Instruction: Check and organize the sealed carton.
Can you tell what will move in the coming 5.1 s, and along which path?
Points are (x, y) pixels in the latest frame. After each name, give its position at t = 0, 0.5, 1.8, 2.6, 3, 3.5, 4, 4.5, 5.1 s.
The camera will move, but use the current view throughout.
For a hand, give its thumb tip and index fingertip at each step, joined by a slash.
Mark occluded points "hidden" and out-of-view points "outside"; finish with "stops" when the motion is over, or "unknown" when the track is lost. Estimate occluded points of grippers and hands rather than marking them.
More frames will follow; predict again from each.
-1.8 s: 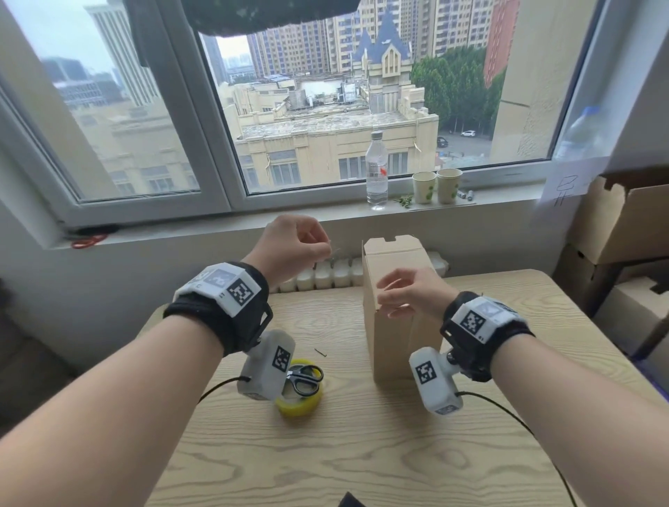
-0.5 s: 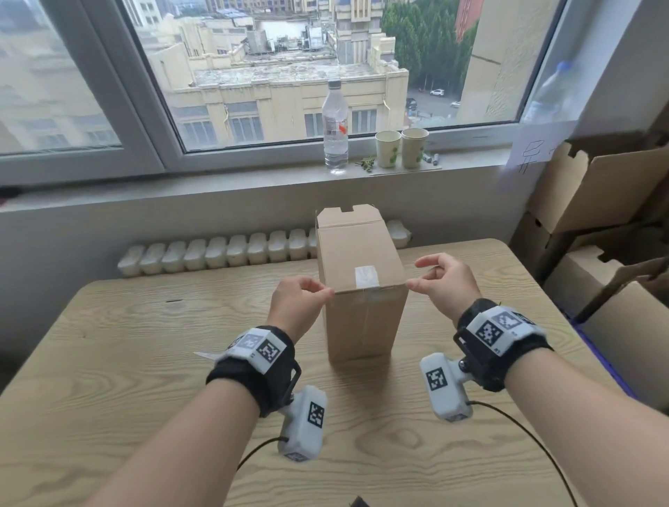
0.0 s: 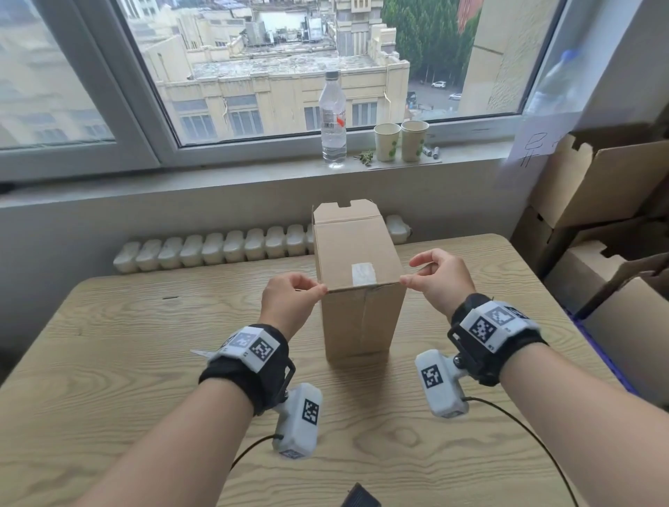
strip of clear tape: (363, 285) (362, 285) (353, 290) (351, 288) (351, 289) (353, 288) (354, 284) (355, 283) (348, 282)
left hand: (326, 283)/(322, 290) (325, 284)/(320, 289) (320, 276)/(311, 268) (349, 291)/(342, 285) (330, 295)/(337, 287) (316, 286)/(340, 289) (324, 273)/(311, 273) (323, 273)/(319, 270) (320, 271)/(308, 271)
right hand: (400, 276)/(409, 265) (395, 279)/(411, 271) (381, 275)/(387, 274) (358, 289)/(362, 286) (371, 288)/(366, 288) (401, 286)/(369, 286) (390, 277)/(399, 282) (391, 277)/(398, 277) (370, 277)/(380, 275)

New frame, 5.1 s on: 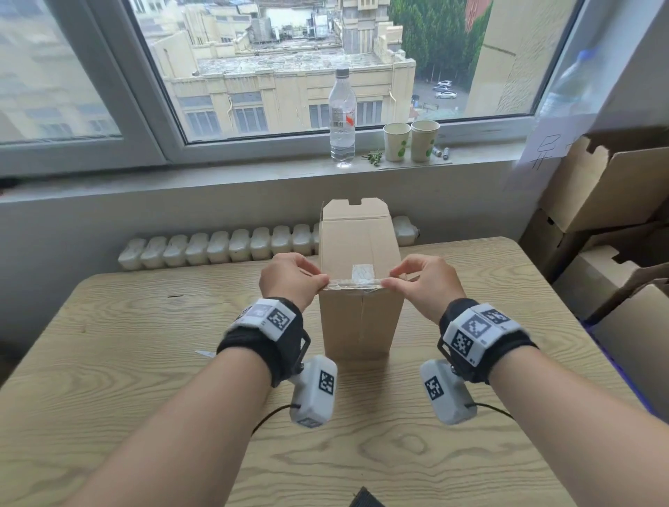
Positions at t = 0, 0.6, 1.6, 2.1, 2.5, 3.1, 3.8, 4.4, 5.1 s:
brown cardboard box: (360, 282) (360, 282) (363, 281) (364, 283) (358, 296) (357, 307) (356, 316) (353, 317) (346, 307)
strip of clear tape: (358, 285) (362, 284) (367, 288) (372, 320) (392, 334) hidden hidden hidden hidden
left hand: (329, 274)/(317, 273) (351, 286)/(335, 262) (341, 284)/(322, 245) (340, 250)/(318, 220) (313, 240)/(292, 220) (306, 227)/(305, 247) (329, 228)/(332, 243) (294, 334)/(296, 325) (287, 311)/(288, 314)
right hand: (381, 280)/(391, 279) (373, 281)/(387, 277) (395, 279)/(392, 267) (409, 307)/(401, 267) (423, 306)/(409, 279) (417, 261)/(408, 246) (333, 277)/(335, 231) (364, 266)/(337, 226) (405, 287)/(404, 284)

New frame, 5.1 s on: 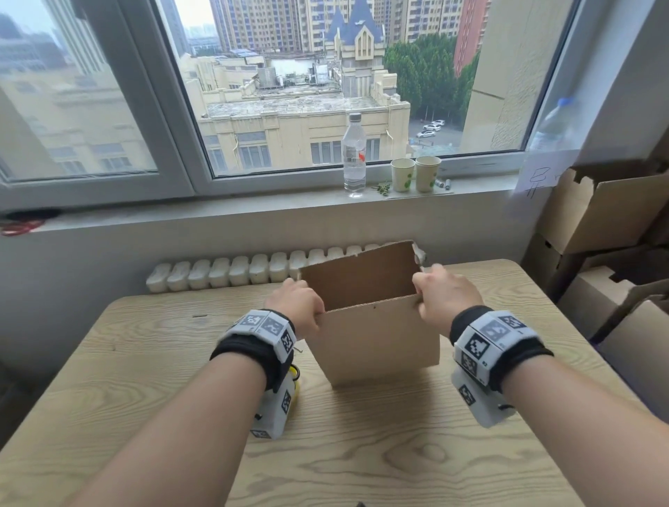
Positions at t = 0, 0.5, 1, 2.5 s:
brown cardboard box: (370, 316) (379, 308) (374, 267) (372, 266)
left hand: (317, 321)/(317, 324) (329, 309)/(325, 315) (330, 268)/(327, 277) (332, 263)/(332, 256)
right hand: (422, 297)/(421, 295) (438, 296)/(438, 299) (428, 261)/(428, 264) (408, 251)/(412, 247)

